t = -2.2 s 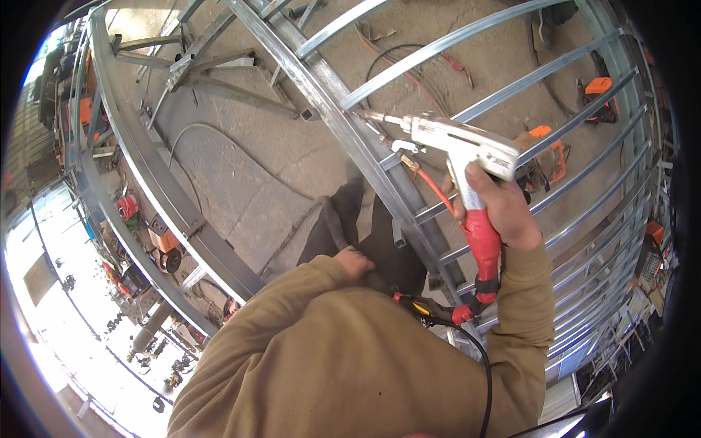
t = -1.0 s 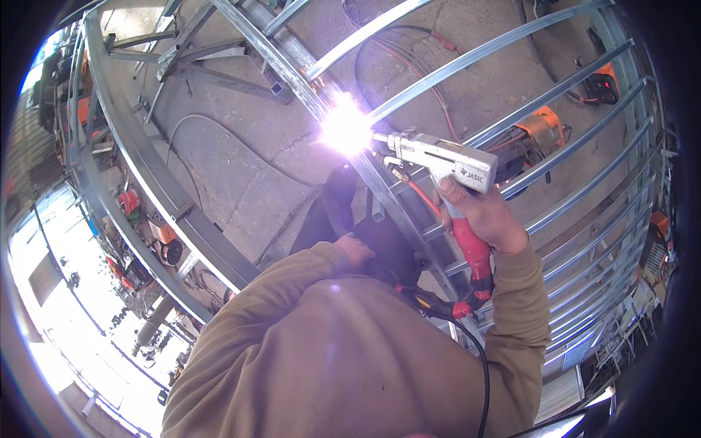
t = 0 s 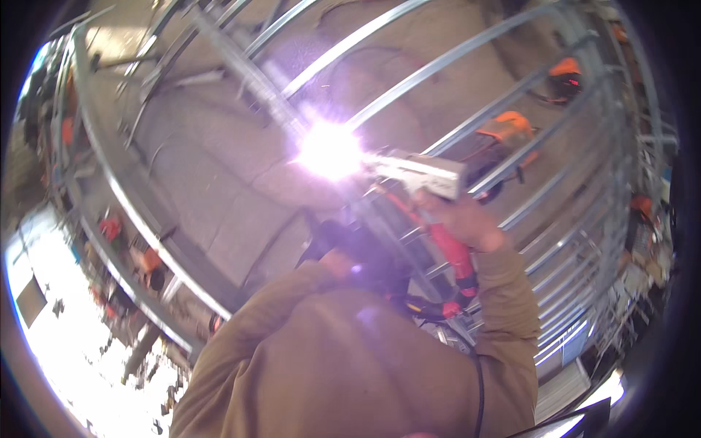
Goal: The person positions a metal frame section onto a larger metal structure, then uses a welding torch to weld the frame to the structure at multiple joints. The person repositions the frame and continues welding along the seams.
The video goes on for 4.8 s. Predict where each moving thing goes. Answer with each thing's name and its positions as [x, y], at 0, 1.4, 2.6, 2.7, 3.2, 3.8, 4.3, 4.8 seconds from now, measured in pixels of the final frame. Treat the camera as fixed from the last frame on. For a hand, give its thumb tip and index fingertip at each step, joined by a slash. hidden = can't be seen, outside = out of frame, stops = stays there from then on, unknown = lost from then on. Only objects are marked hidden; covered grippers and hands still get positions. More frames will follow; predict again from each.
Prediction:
white welding torch with red-taped handle: [425, 181] [451, 226] [450, 225] [448, 224] [460, 238] [471, 266] stops
black sleeved welding torch cable: [324, 241] [330, 271] [341, 278] [341, 277] [344, 276] [361, 280] stops
left hand: [351, 278]/[355, 271] [362, 315]/[363, 303] [373, 315]/[374, 304] [374, 315]/[374, 304] [375, 313]/[377, 305] [387, 317]/[390, 308] stops
right hand: [415, 194]/[411, 186] [454, 232]/[443, 234] [450, 233]/[435, 222] [447, 235]/[434, 223] [461, 250]/[450, 235] [473, 276]/[464, 272] stops

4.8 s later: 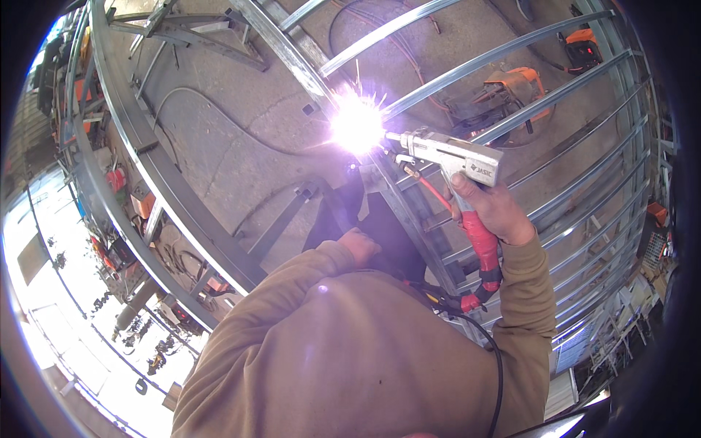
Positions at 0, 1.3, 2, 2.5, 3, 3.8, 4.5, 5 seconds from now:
white welding torch with red-taped handle: [456, 164] [476, 223] [478, 225] [480, 228] [482, 231] [502, 291] stops
black sleeved welding torch cable: [340, 217] [352, 238] [357, 242] [359, 244] [361, 244] [386, 267] stops
left hand: [369, 263]/[373, 254] [380, 290]/[384, 279] [385, 291]/[390, 278] [387, 291]/[392, 278] [389, 290]/[393, 279] [418, 327]/[422, 310] [421, 320]/[424, 307] [423, 318]/[424, 305]
right hand: [453, 177]/[446, 177] [480, 235]/[470, 241] [477, 238]/[470, 242] [478, 241]/[470, 238] [479, 245]/[472, 245] [502, 305]/[498, 288] stops

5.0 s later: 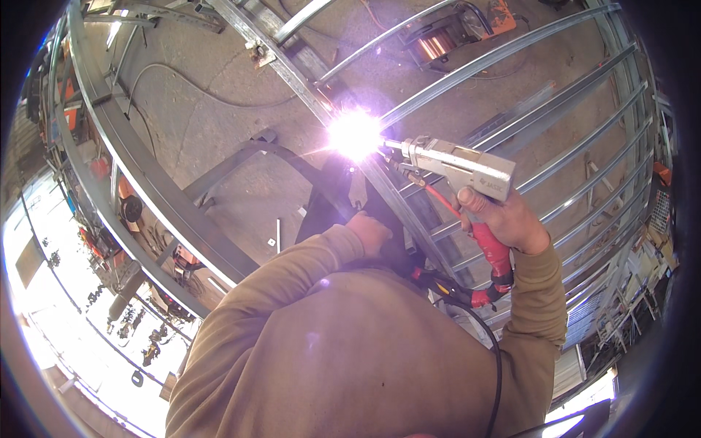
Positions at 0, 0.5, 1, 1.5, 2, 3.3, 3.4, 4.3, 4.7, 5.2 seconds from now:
white welding torch with red-taped handle: [463, 173] [468, 178] [492, 200] [516, 226] [387, 301] [177, 143] [173, 147] [156, 377] [179, 408] [242, 295]
black sleeved welding torch cable: [329, 192] [330, 194] [332, 202] [330, 195] [217, 235] [160, 186] [166, 163] [202, 304] [229, 328] [299, 321]
left hand: [380, 258]/[382, 241] [378, 255]/[382, 244] [376, 253]/[381, 249] [366, 249]/[373, 242] [281, 222]/[269, 201] [186, 160]/[186, 161] [186, 173]/[185, 176] [184, 376]/[183, 374] [217, 407]/[215, 407] [264, 320]/[261, 321]
right hand: [462, 192]/[453, 178] [463, 198]/[455, 183] [491, 217]/[479, 197] [512, 251]/[504, 225] [324, 311]/[347, 129] [154, 138]/[159, 144] [155, 137]/[160, 141] [227, 204]/[232, 184] [278, 235]/[277, 213] [332, 255]/[331, 242]

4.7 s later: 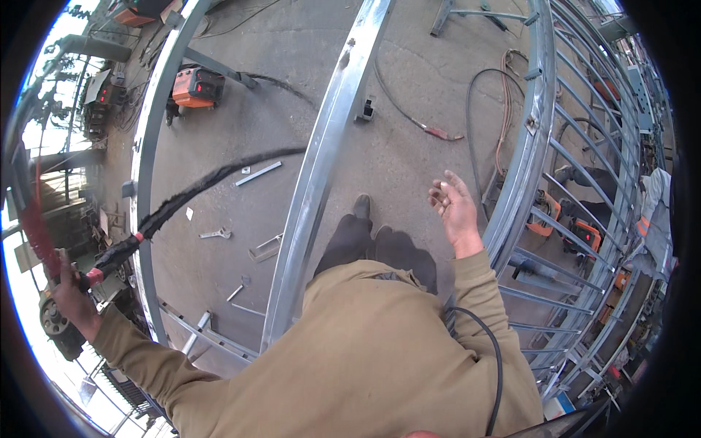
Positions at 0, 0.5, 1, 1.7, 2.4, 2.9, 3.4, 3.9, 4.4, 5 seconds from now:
white welding torch with red-taped handle: [22, 186] [235, 173] [348, 202] [513, 279] [551, 347] [522, 304] [524, 300] [524, 300] [523, 301] [522, 306]
black sleeved welding torch cable: [203, 184] [253, 258] [327, 197] [415, 292] [377, 278] [370, 264] [369, 268] [370, 266] [374, 268] [378, 271]
left hand: [66, 253]/[62, 248] [221, 220]/[214, 218] [302, 215]/[300, 215] [347, 301]/[365, 273] [382, 328]/[378, 318] [365, 325]/[364, 319] [367, 323]/[364, 318] [367, 323]/[366, 317] [370, 325]/[370, 319] [374, 324]/[374, 320]
right hand: [445, 185]/[446, 174] [396, 237]/[394, 228] [321, 204]/[318, 207] [454, 309]/[462, 286] [545, 359]/[540, 342] [524, 309]/[514, 297] [525, 305]/[513, 299] [525, 304]/[513, 298] [523, 305]/[511, 299] [521, 314]/[510, 308]

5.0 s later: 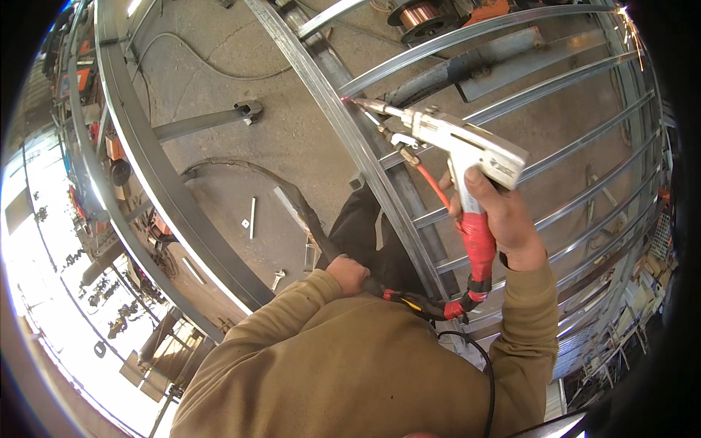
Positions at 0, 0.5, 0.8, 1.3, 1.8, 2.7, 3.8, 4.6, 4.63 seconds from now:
white welding torch with red-taped handle: [469, 153] [482, 218] [480, 216] [479, 217] [483, 220] [493, 266] [492, 275] [506, 305] [506, 306]
black sleeved welding torch cable: [320, 235] [329, 241] [329, 243] [330, 243] [332, 245] [345, 263] [348, 270] [352, 276] [353, 277]
left hand: [360, 286]/[360, 281] [368, 293]/[369, 287] [366, 295]/[367, 287] [366, 295]/[367, 287] [369, 295]/[370, 287] [382, 308]/[383, 301] [389, 315]/[389, 304] [394, 320]/[393, 313] [396, 322]/[394, 315]
right hand: [468, 173]/[451, 174] [481, 237]/[466, 227] [477, 234]/[463, 226] [476, 233]/[462, 221] [476, 239]/[466, 234] [490, 283]/[480, 268] [487, 289]/[477, 276] [502, 320]/[495, 301] [501, 322]/[494, 304]

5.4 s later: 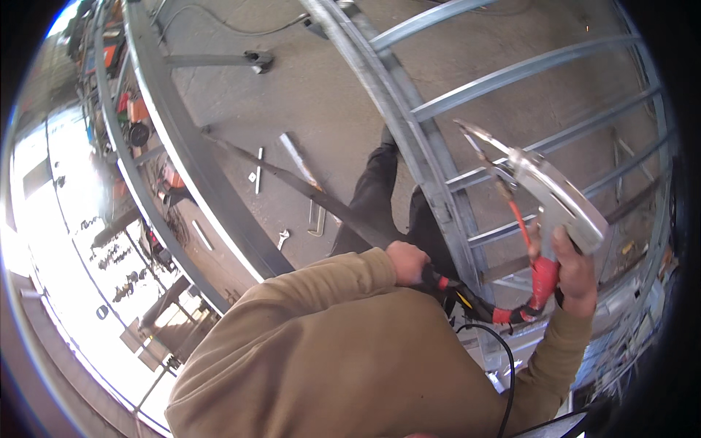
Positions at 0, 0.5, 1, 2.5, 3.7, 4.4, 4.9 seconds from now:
white welding torch with red-taped handle: [556, 206] [570, 192] [541, 168] [533, 183] [541, 251] [536, 258] [535, 262]
black sleeved welding torch cable: [350, 219] [369, 219] [366, 210] [372, 213] [377, 229] [376, 232] [379, 235]
left hand: [419, 278]/[420, 269] [443, 293]/[446, 285] [414, 278]/[417, 270] [419, 283]/[423, 272] [425, 295]/[431, 288] [422, 303]/[429, 290] [426, 308]/[429, 294]
right hand: [555, 228]/[542, 213] [577, 208]/[560, 205] [550, 184]/[527, 195] [533, 196]/[517, 194] [539, 268]/[528, 250] [531, 274]/[523, 253] [531, 275]/[520, 265]

